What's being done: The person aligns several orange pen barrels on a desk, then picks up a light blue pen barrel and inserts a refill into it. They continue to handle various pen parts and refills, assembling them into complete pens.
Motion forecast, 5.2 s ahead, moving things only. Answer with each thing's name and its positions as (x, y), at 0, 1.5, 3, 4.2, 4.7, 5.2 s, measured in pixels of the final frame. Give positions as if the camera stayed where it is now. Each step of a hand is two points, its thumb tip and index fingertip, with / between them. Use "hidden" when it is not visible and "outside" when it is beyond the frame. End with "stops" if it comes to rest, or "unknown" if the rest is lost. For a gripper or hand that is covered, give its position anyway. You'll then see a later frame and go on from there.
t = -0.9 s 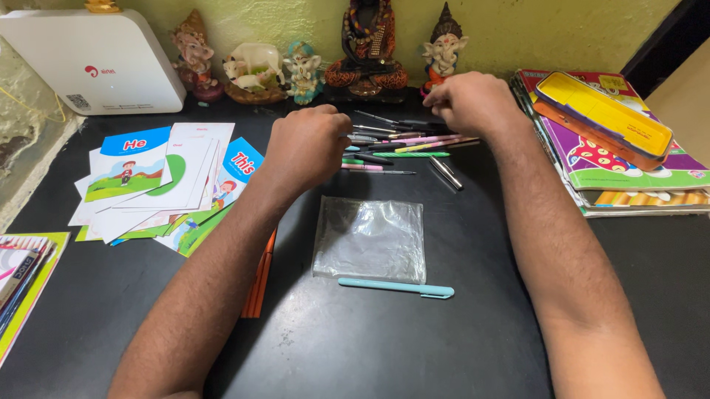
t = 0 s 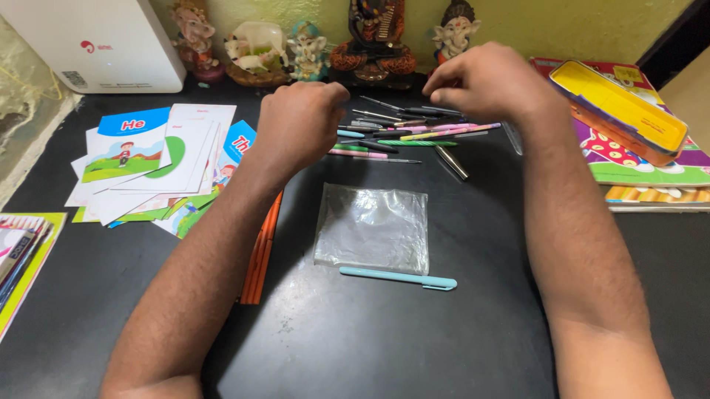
light blue pen barrel: (351, 134) (356, 154) (341, 61) (346, 82) (347, 89) (361, 128)
pink patterned pen: (355, 153) (346, 186) (345, 158) stops
left hand: (340, 113)/(343, 100) (332, 169)/(336, 166) (339, 92)/(338, 90) (343, 112)/(339, 108) (344, 117)/(339, 114) (350, 147)/(349, 147)
right hand: (442, 100)/(431, 89) (451, 111)/(432, 109) (437, 88)/(427, 70) (435, 123)/(432, 115) (435, 118)/(427, 111) (479, 151)/(471, 144)

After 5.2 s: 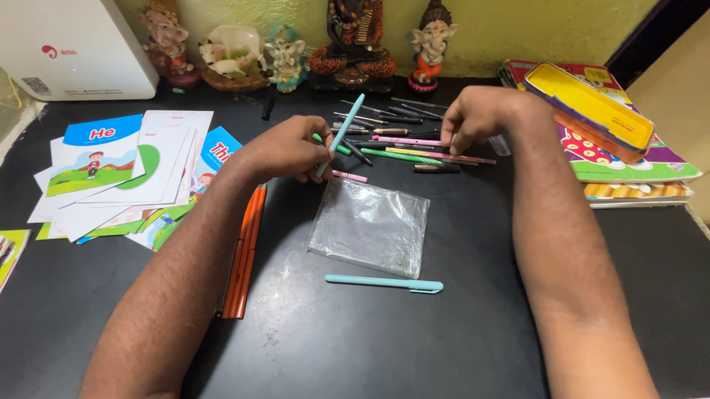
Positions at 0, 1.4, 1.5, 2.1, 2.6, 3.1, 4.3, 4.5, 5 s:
light blue pen barrel: (341, 134) (287, 62) (290, 65) (296, 74) (311, 76) (330, 92) (345, 115) stops
dark ink pen refill: (457, 157) (368, 90) (366, 87) (357, 81) (366, 67) (392, 59) hidden hidden hidden
left hand: (330, 154)/(330, 153) (299, 66)/(294, 74) (299, 66)/(296, 74) (300, 73)/(272, 48) (312, 85)/(311, 67) (335, 107)/(322, 98) (354, 103)/(356, 100) (353, 103)/(361, 94) (359, 102)/(369, 86)
right hand: (458, 153)/(451, 146) (415, 82)/(403, 70) (407, 83)/(399, 71) (397, 76)/(387, 65) (402, 69)/(391, 55) (419, 50)/outside (390, 61)/(374, 18) (374, 88)/(360, 47) (374, 90)/(364, 63)

